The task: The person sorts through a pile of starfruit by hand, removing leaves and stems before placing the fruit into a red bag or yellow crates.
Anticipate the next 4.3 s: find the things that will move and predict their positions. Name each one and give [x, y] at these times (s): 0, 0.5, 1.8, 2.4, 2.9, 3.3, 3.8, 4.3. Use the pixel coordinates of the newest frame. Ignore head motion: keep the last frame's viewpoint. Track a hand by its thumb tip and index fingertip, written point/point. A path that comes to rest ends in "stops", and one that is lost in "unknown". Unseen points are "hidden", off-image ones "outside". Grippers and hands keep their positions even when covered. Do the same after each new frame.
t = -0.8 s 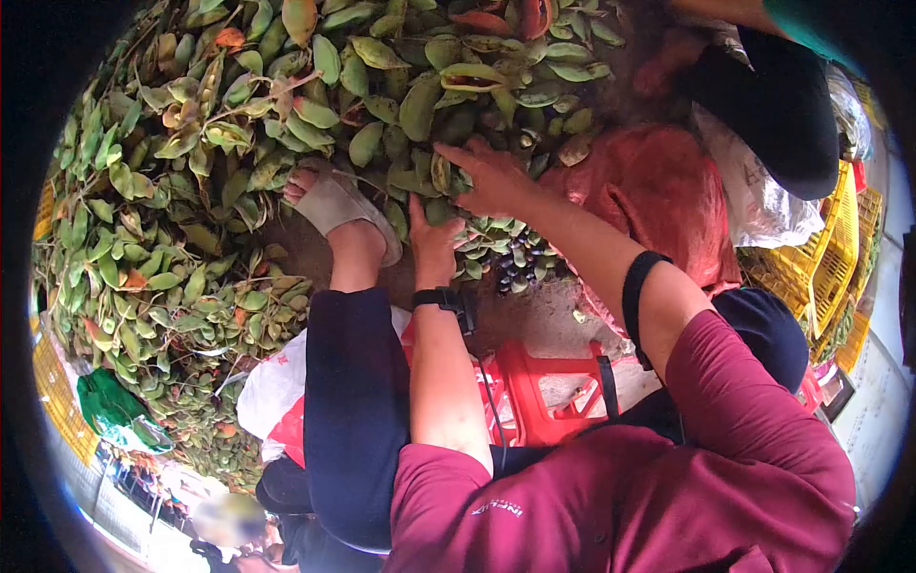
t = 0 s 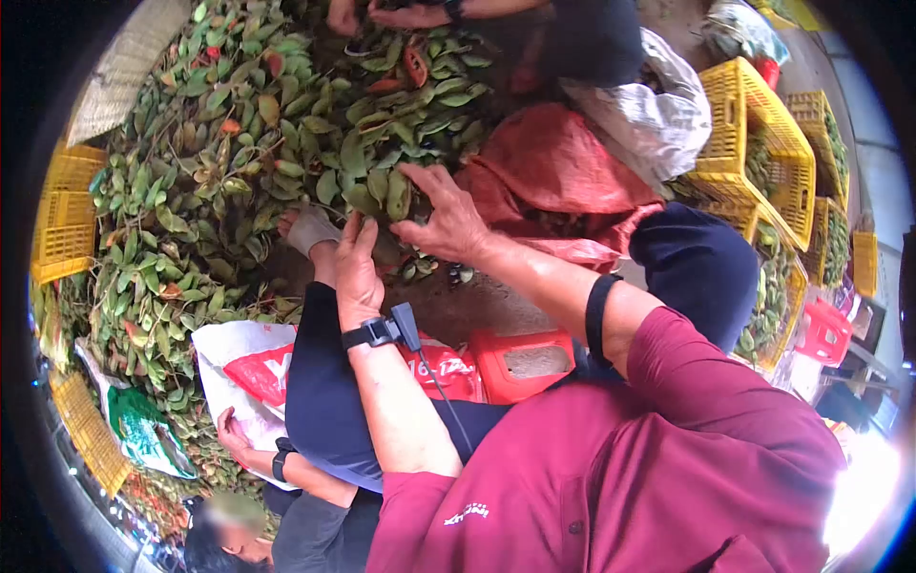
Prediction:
split green fruit pod: [398, 193] [678, 236] hidden [631, 284] [566, 297] [579, 272] [588, 281] [577, 279]
smooth green fruit pod: [362, 199] [583, 186] [853, 213] hidden hidden hidden hidden hidden
left hand: [375, 218]/[376, 201] [609, 237]/[596, 201] [564, 256]/[558, 243] [612, 291]/[620, 284] [559, 290]/[564, 293] [568, 277]/[564, 250] [588, 297]/[594, 272] [573, 276]/[577, 253]
right hand: [407, 228]/[413, 168] [654, 276]/[704, 210] [852, 212]/[851, 206] [632, 312]/[630, 281] [569, 319]/[561, 306] [594, 280]/[583, 275] [592, 281]/[592, 275] [583, 294]/[574, 289]

